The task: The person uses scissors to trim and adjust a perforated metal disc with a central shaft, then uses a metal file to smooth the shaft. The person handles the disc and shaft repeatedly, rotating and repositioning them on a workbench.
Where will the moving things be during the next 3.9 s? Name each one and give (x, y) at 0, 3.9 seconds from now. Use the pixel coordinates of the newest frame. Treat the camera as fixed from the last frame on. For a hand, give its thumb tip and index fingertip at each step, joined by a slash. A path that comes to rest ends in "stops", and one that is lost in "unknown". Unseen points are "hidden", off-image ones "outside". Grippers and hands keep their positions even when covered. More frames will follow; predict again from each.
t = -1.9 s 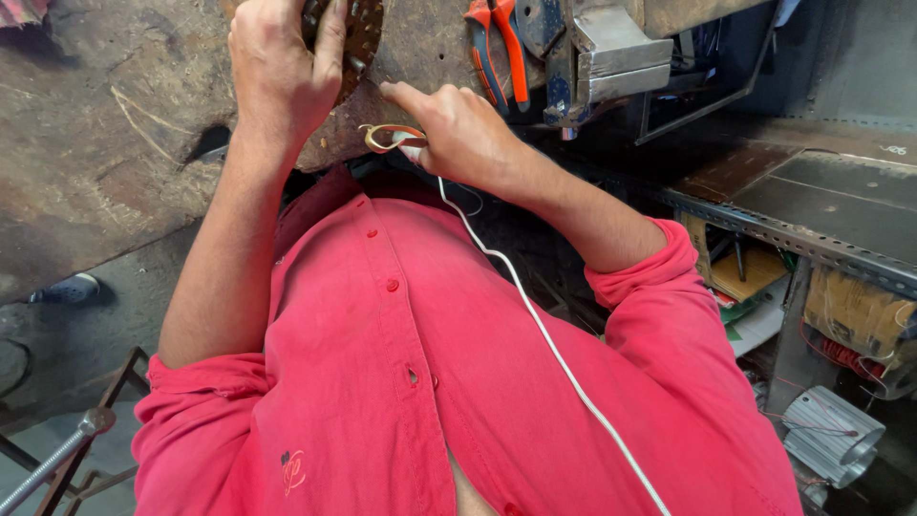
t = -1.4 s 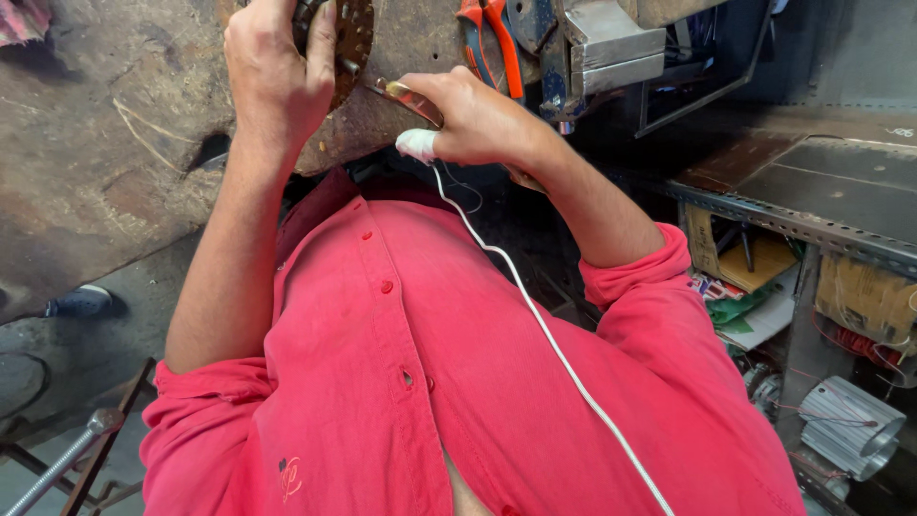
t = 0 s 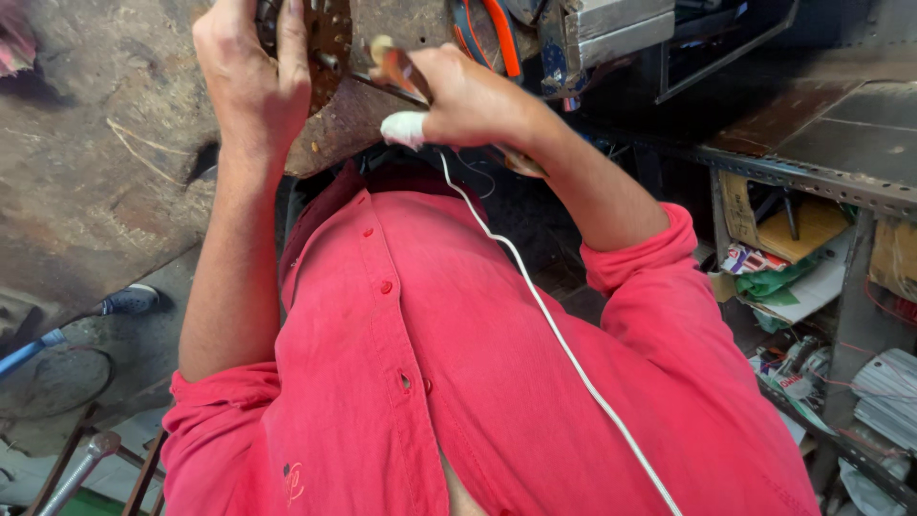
left hand: (290, 14)/outside outside
right hand: (389, 131)/(373, 70) (382, 153)/(362, 102)

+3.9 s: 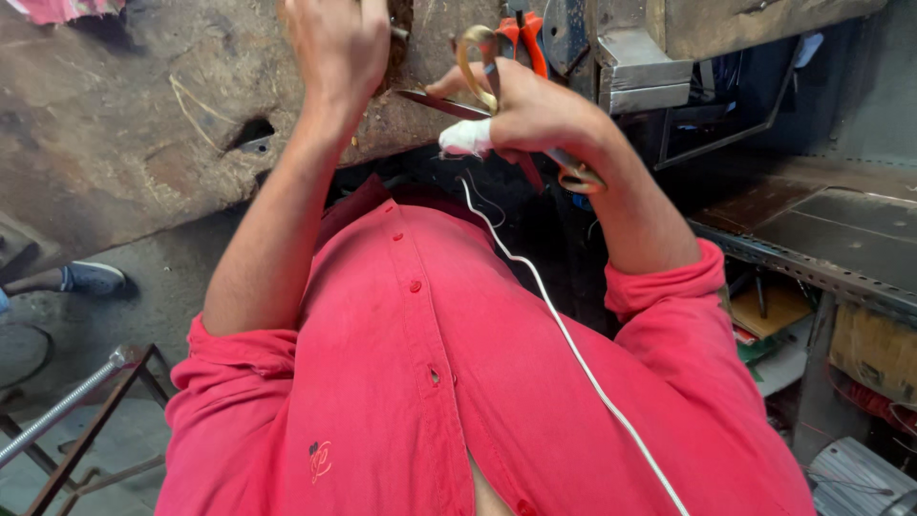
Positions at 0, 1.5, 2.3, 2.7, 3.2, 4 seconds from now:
perforated metal disc with shaft: (393, 36) (364, 56) (369, 53) (368, 49) (378, 53) (380, 58)
brass-handled scissors: (502, 115) (465, 65) (442, 65) (487, 62) (495, 79) (488, 64)
left hand: outside (346, 17)/outside (346, 20)/(353, 0) (345, 11)/outside (379, 3)/outside outside
right hand: (442, 143)/(426, 97) (415, 82)/(399, 32) (399, 99)/(395, 25) (425, 79)/(409, 24) (437, 91)/(437, 27) (428, 72)/(417, 2)

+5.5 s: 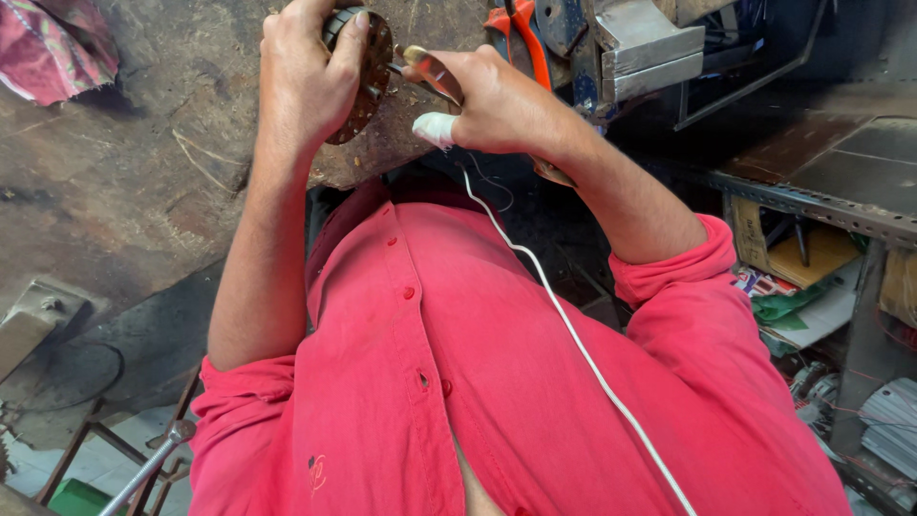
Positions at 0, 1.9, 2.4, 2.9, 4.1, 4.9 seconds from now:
perforated metal disc with shaft: (365, 75) hidden hidden hidden (345, 38) (346, 17)
brass-handled scissors: (458, 100) (470, 142) (424, 142) (488, 113) (443, 91) (439, 82)
right hand: (425, 134)/(415, 76) (425, 168)/(405, 111) (416, 166)/(383, 115) (434, 149)/(413, 96) (393, 129)/(361, 70) (393, 127)/(359, 66)

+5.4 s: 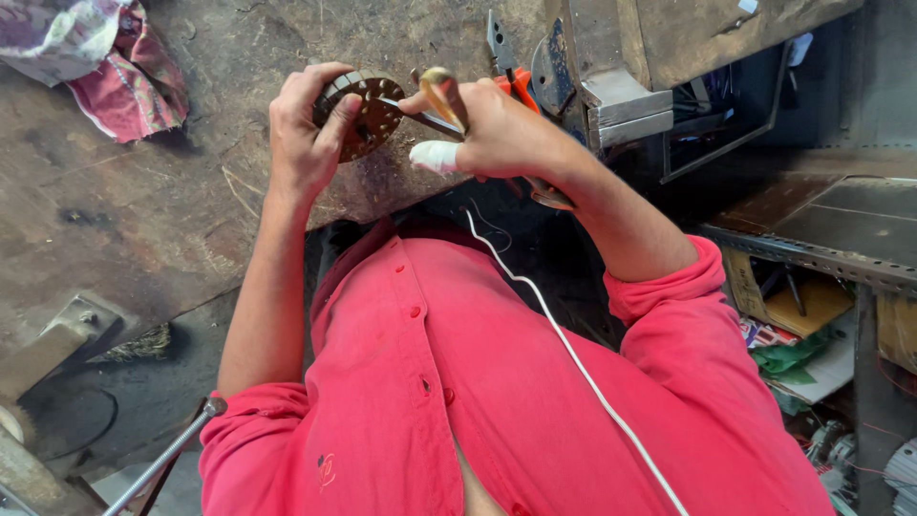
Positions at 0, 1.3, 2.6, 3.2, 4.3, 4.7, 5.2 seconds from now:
perforated metal disc with shaft: (362, 115) (365, 118) (339, 95) (339, 95) (375, 90) (366, 94) (345, 64)
brass-handled scissors: (470, 132) (494, 108) (480, 85) (479, 80) (453, 178) (449, 192) (425, 123)
left hand: (358, 93)/(347, 75) (388, 99)/(382, 68) (655, 363)/(651, 344) (626, 301)/(621, 285) (382, 115)/(379, 88) (377, 100)/(366, 78) (339, 46)/(318, 48)
right hand: (422, 160)/(407, 103) (451, 134)/(422, 90) (430, 123)/(413, 78) (432, 123)/(415, 80) (405, 190)/(406, 128) (412, 192)/(416, 128) (372, 138)/(372, 73)

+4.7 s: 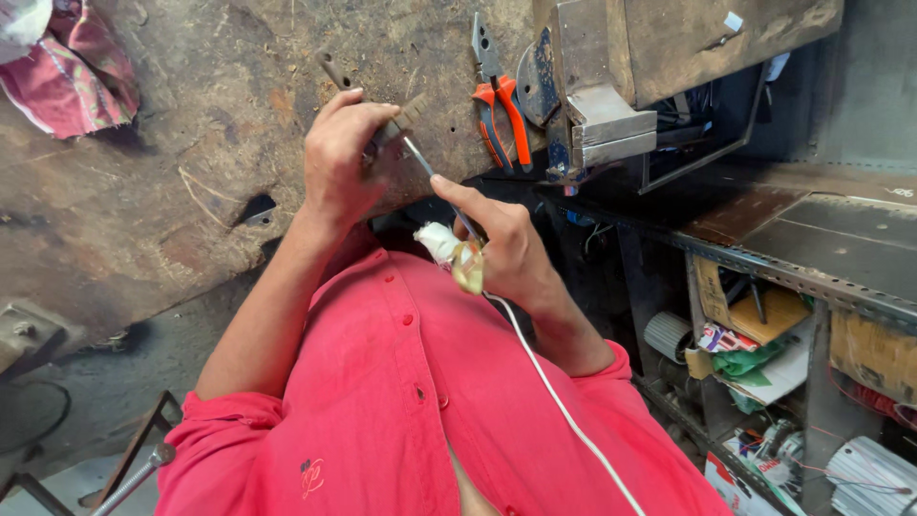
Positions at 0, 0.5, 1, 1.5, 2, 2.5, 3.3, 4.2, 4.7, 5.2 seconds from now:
perforated metal disc with shaft: (387, 132) (366, 101) (368, 100) (374, 98) (353, 116) (350, 110) (369, 108) (382, 105) (385, 103) (380, 96)
brass-handled scissors: (470, 236) (448, 167) (438, 129) (491, 110) (495, 94) (491, 106) (467, 109) (460, 81) (440, 67) (555, 86)
left hand: (397, 137)/(389, 118) (361, 83)/(340, 85) (371, 84)/(348, 88) (380, 78)/(352, 82) (364, 105)/(357, 82) (356, 103)/(338, 84) (376, 91)/(357, 62) (396, 69)/(398, 51) (395, 68)/(398, 53) (380, 67)/(383, 48)
right hand: (433, 234)/(439, 174) (396, 181)/(397, 117) (405, 147)/(395, 92) (435, 112)/(410, 73) (442, 123)/(415, 73) (441, 126)/(409, 84) (424, 132)/(410, 71) (450, 108)/(429, 70) (470, 92)/(440, 67) (487, 95)/(455, 71)

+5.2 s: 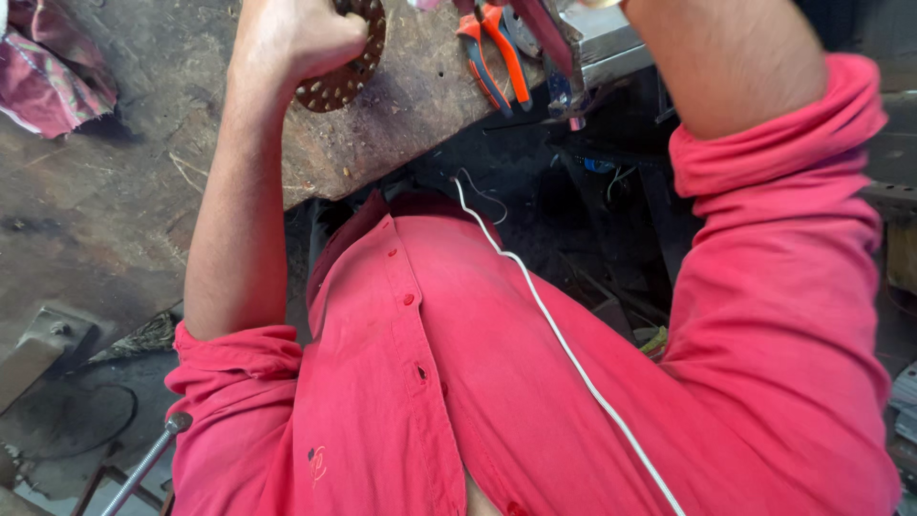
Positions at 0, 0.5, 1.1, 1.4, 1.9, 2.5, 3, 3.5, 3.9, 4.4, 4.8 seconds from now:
perforated metal disc with shaft: (347, 60) (345, 65) (337, 66) (329, 69) (327, 81) (314, 88) (304, 87) (309, 81) (316, 67) (318, 58) (325, 63)
brass-handled scissors: (537, 14) (475, 67) (456, 91) (484, 107) (434, 146) (471, 155) (457, 170) (395, 147) (379, 135) (422, 119) (390, 129)
left hand: (339, 27)/(339, 4) (346, 25)/(329, 6) (325, 42)/(315, 16) (309, 52)/(294, 25) (313, 65)/(300, 50) (293, 73)/(275, 49) (267, 100)/(230, 67) (296, 94)/(266, 63) (304, 88)/(278, 61) (308, 85)/(286, 61) (311, 82)/(287, 59)
right hand: (459, 39)/(421, 17) (421, 109)/(409, 49) (420, 125)/(406, 69) (429, 121)/(412, 83) (375, 164)/(371, 114) (425, 167)/(400, 127) (403, 185)/(392, 136) (334, 168)/(326, 100) (322, 152)/(318, 85) (363, 126)/(335, 80) (330, 143)/(319, 73)

